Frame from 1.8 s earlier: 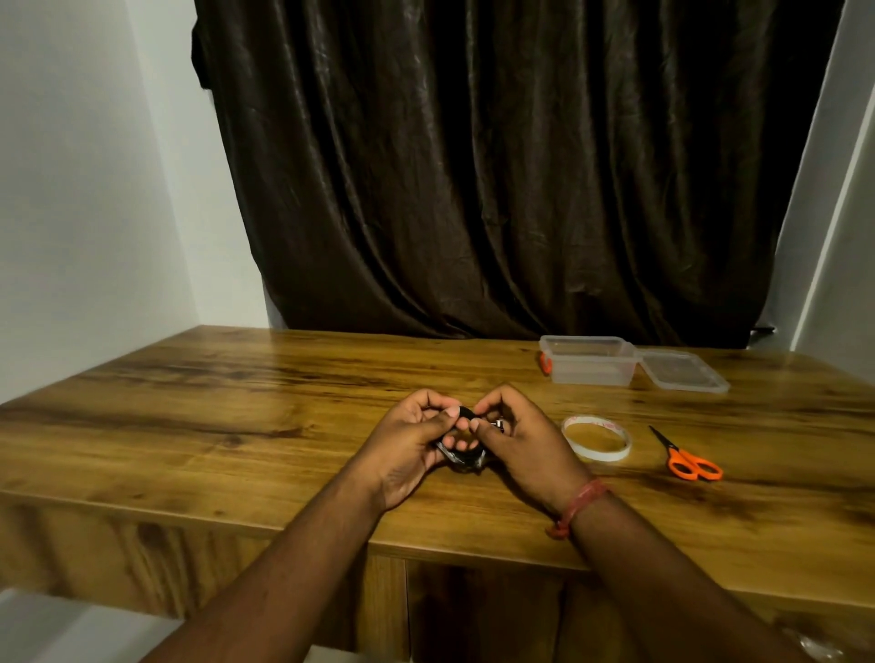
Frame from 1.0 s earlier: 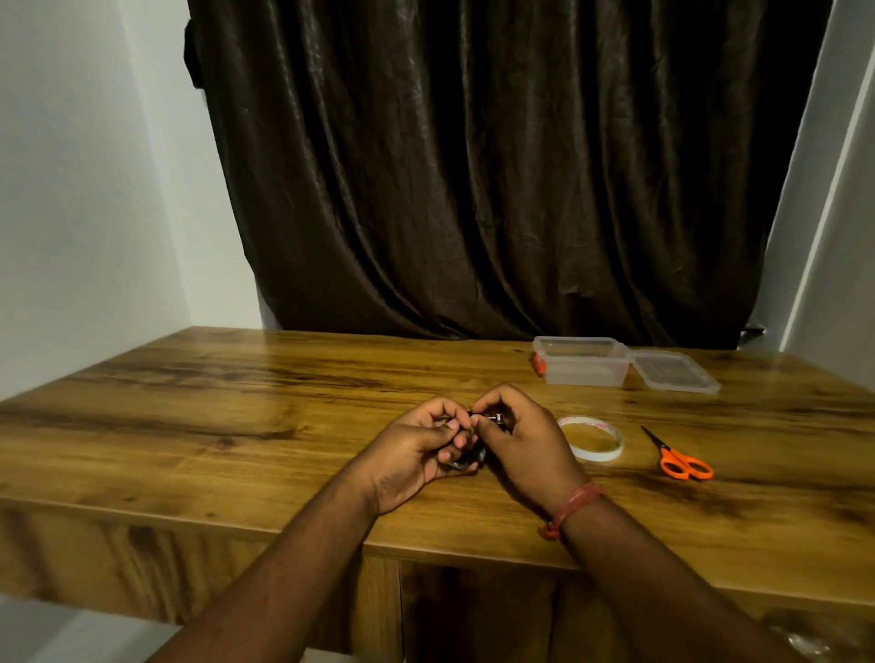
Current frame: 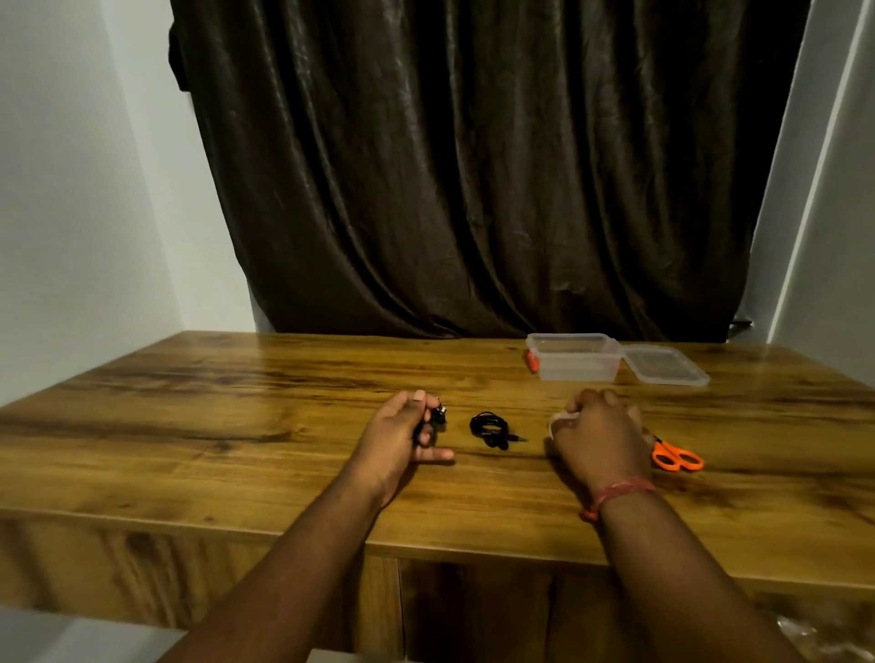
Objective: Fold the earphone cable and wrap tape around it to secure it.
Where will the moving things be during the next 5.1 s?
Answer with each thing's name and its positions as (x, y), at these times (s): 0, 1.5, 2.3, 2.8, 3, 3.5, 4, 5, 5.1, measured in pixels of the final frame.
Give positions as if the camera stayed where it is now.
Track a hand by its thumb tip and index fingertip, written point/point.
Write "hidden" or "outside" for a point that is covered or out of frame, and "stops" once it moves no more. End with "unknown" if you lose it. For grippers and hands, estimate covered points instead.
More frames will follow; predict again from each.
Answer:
white tape roll: (565, 427) (477, 419) (488, 418) (462, 452) (460, 454) (458, 455) (458, 450) (463, 427) (463, 424)
orange-handled scissors: (670, 452) (670, 452) (670, 452) (657, 448) (653, 446) (605, 471) (549, 379) (483, 391) (482, 395)
left hand: (424, 397)/(440, 405) (445, 410)/(451, 416) (428, 403)/(434, 404) (431, 409)/(439, 409) (430, 408)/(438, 409) (429, 410)/(437, 410) (428, 407)/(436, 407) stops
right hand: (560, 422)/(565, 412) (493, 421)/(490, 426) (522, 415)/(511, 410) (612, 423)/(617, 417) (657, 453)/(671, 448) (618, 480)/(626, 474) (548, 406)/(543, 412) (477, 419)/(469, 417) (475, 419)/(471, 417)

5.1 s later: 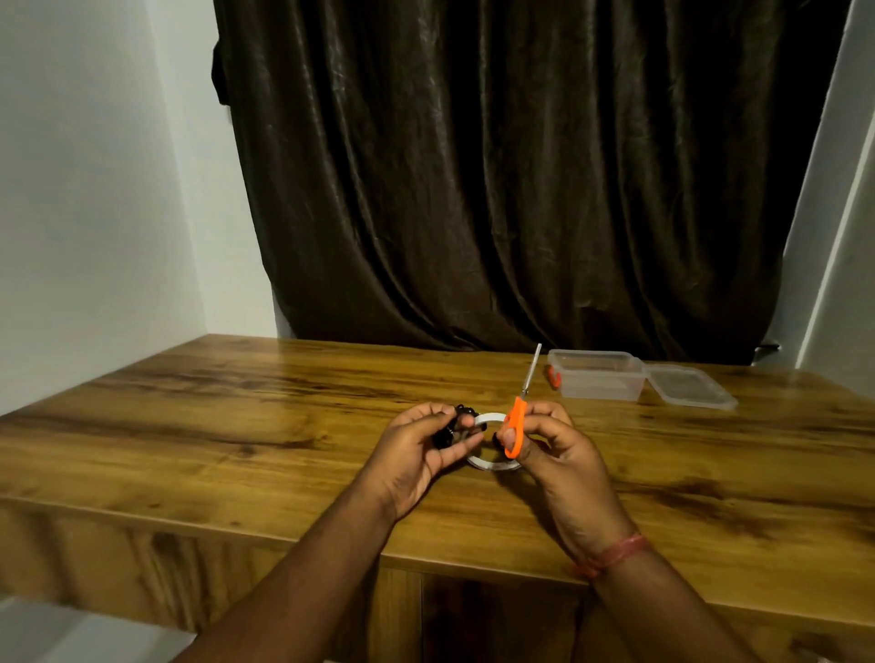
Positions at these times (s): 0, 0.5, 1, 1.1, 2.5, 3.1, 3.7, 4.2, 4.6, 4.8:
orange-handled scissors: (518, 411) (495, 440) (487, 444) (488, 443) (483, 450) (482, 450) (481, 467) (695, 476) (679, 496) (701, 482)
right hand: (504, 435)/(500, 433) (477, 470)/(468, 465) (487, 442)/(460, 489) (491, 434)/(458, 493) (480, 452)/(450, 482) (483, 454)/(453, 473) (482, 475)/(474, 506) (688, 483)/(714, 497) (656, 465)/(672, 459) (535, 441)/(539, 418)

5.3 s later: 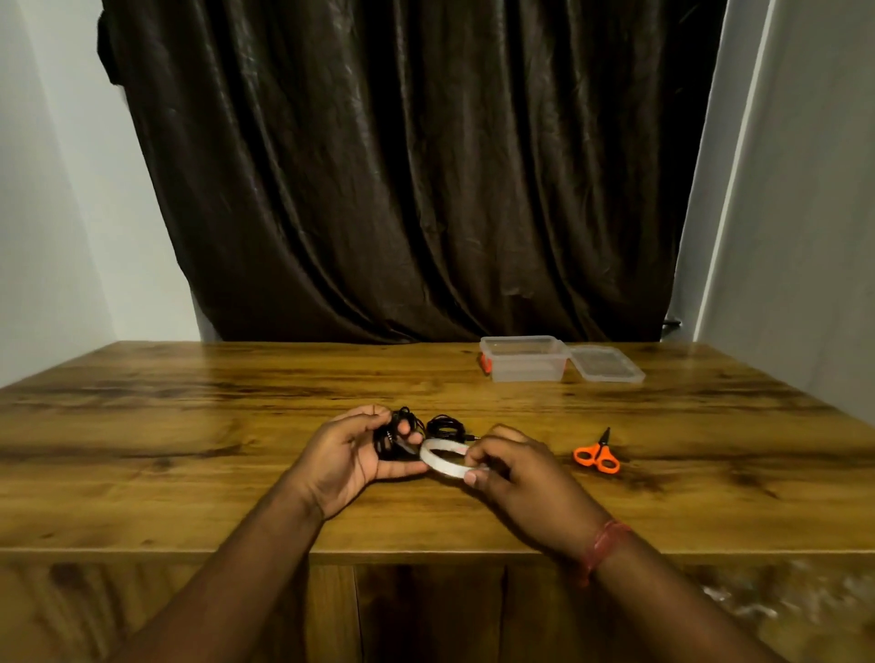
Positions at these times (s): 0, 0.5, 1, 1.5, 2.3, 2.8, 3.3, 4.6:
coiled black earphones with silver accents: (396, 433) (395, 438) (396, 439) (399, 442) (416, 451) (421, 449) (428, 454) (415, 443)
white tape roll: (448, 458) (524, 433) stops
left hand: (392, 419)/(399, 424) (392, 420)/(397, 426) (390, 420)/(395, 426) (398, 424)/(398, 429) (401, 426)/(402, 430) (403, 425)/(400, 428) (410, 426)/(409, 431) (409, 413)/(417, 422)
right hand: (470, 471)/(469, 471) (523, 448)/(523, 447) (573, 438)/(579, 438) (440, 438)/(437, 403) (416, 422)/(408, 419) (419, 422)/(414, 410) (413, 431)/(420, 428) (432, 405)/(437, 396)

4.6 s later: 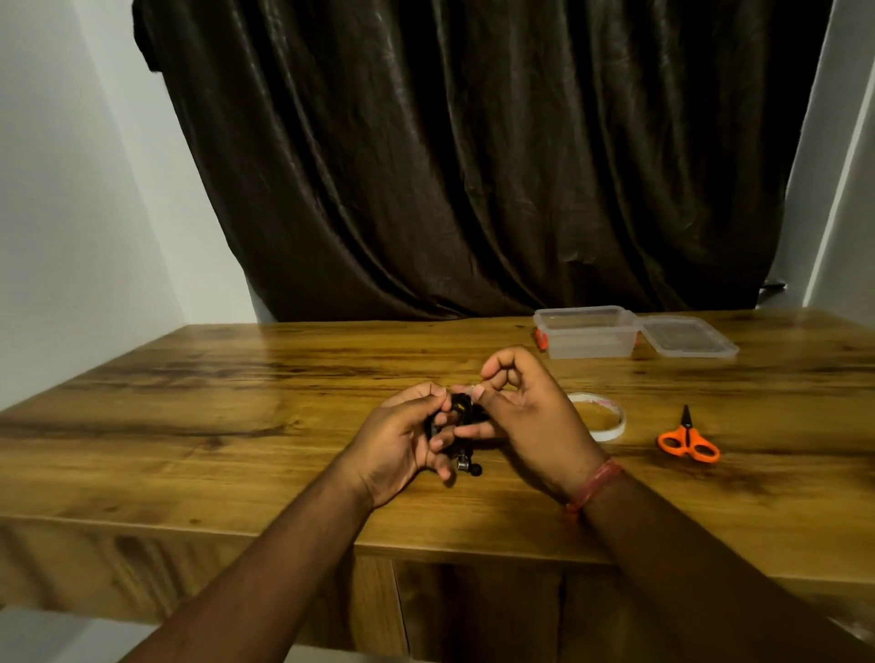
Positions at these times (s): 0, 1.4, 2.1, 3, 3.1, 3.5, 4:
coiled black earphones with silver accents: (457, 429) (457, 431) (451, 429) (443, 424) (441, 425) (439, 422) (449, 419)
left hand: (450, 396)/(457, 406) (470, 411)/(461, 415) (461, 407)/(459, 412) (458, 411)/(456, 419) (458, 409)/(454, 418) (459, 405)/(453, 415) (447, 398)/(442, 396)
right hand: (475, 387)/(480, 377) (481, 394)/(485, 380) (490, 396)/(484, 375) (472, 430)/(451, 380) (468, 427)/(451, 379) (458, 417)/(451, 370) (461, 420)/(462, 360)

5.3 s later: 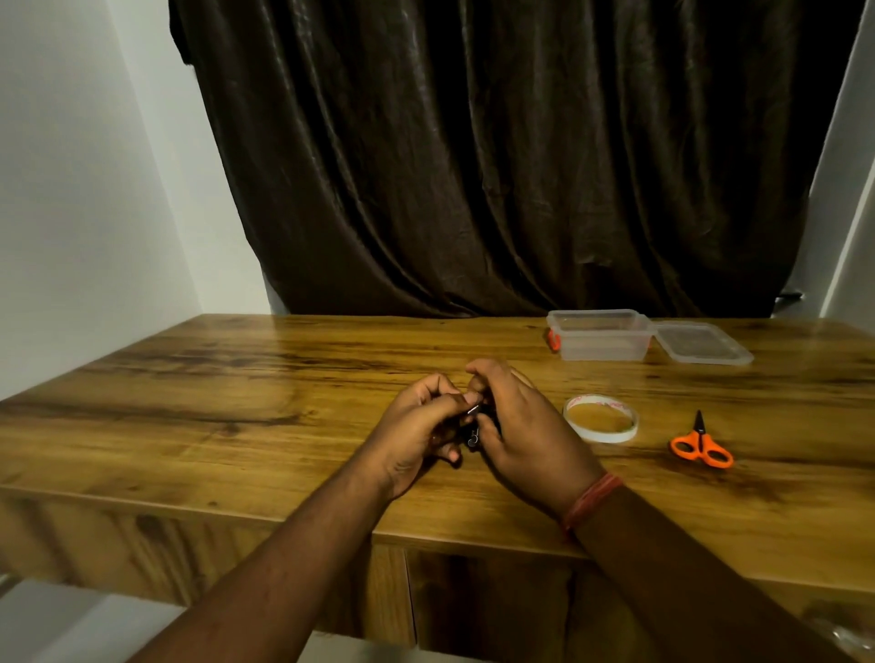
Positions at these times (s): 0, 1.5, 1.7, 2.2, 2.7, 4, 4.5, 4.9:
left hand: (475, 400)/(458, 406) (485, 421)/(474, 405) (486, 421)/(478, 406) (485, 417)/(484, 416) (481, 409)/(479, 413) (482, 411)/(475, 418) (480, 411)/(476, 417) (477, 406)/(472, 408)
right hand: (478, 416)/(459, 361) (485, 415)/(479, 354) (487, 418)/(478, 358) (489, 421)/(480, 359) (484, 423)/(487, 366) (493, 409)/(491, 372) (498, 397)/(489, 381) (481, 409)/(485, 398)

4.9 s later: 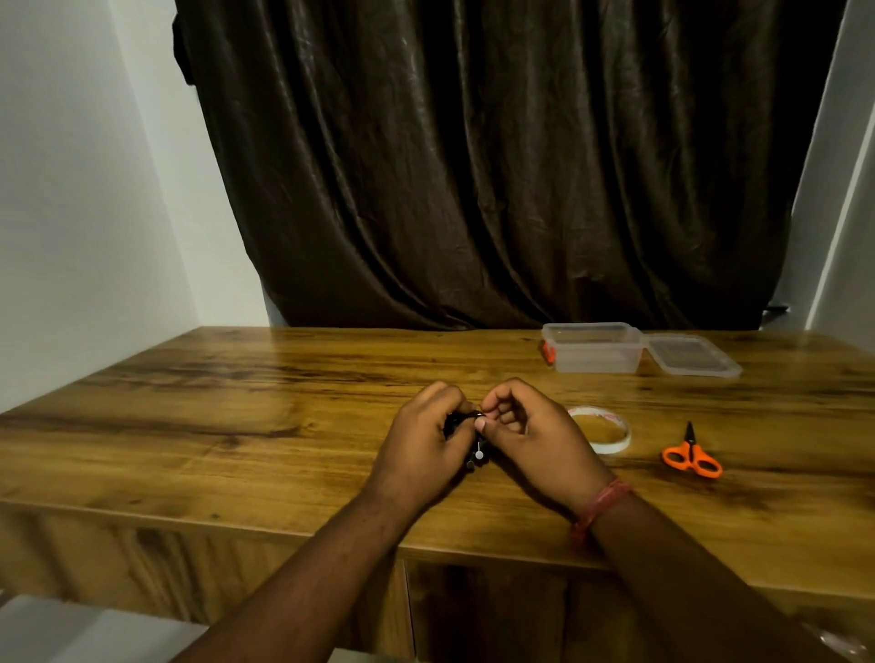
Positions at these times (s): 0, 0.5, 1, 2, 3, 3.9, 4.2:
coiled black earphones with silver accents: (472, 440) (476, 447) (475, 447) (483, 429) (435, 424) stops
left hand: (474, 418)/(470, 420) (481, 412)/(479, 415) (478, 413)/(472, 412) (466, 411)/(463, 396) (409, 400)/(412, 387) (407, 402)/(411, 388) (413, 405)/(418, 392)
right hand: (478, 421)/(482, 410) (483, 424)/(483, 404) (480, 420)/(482, 413) (497, 405)/(497, 402) (458, 429)/(442, 417) (474, 418)/(461, 389) (457, 442)/(442, 417)

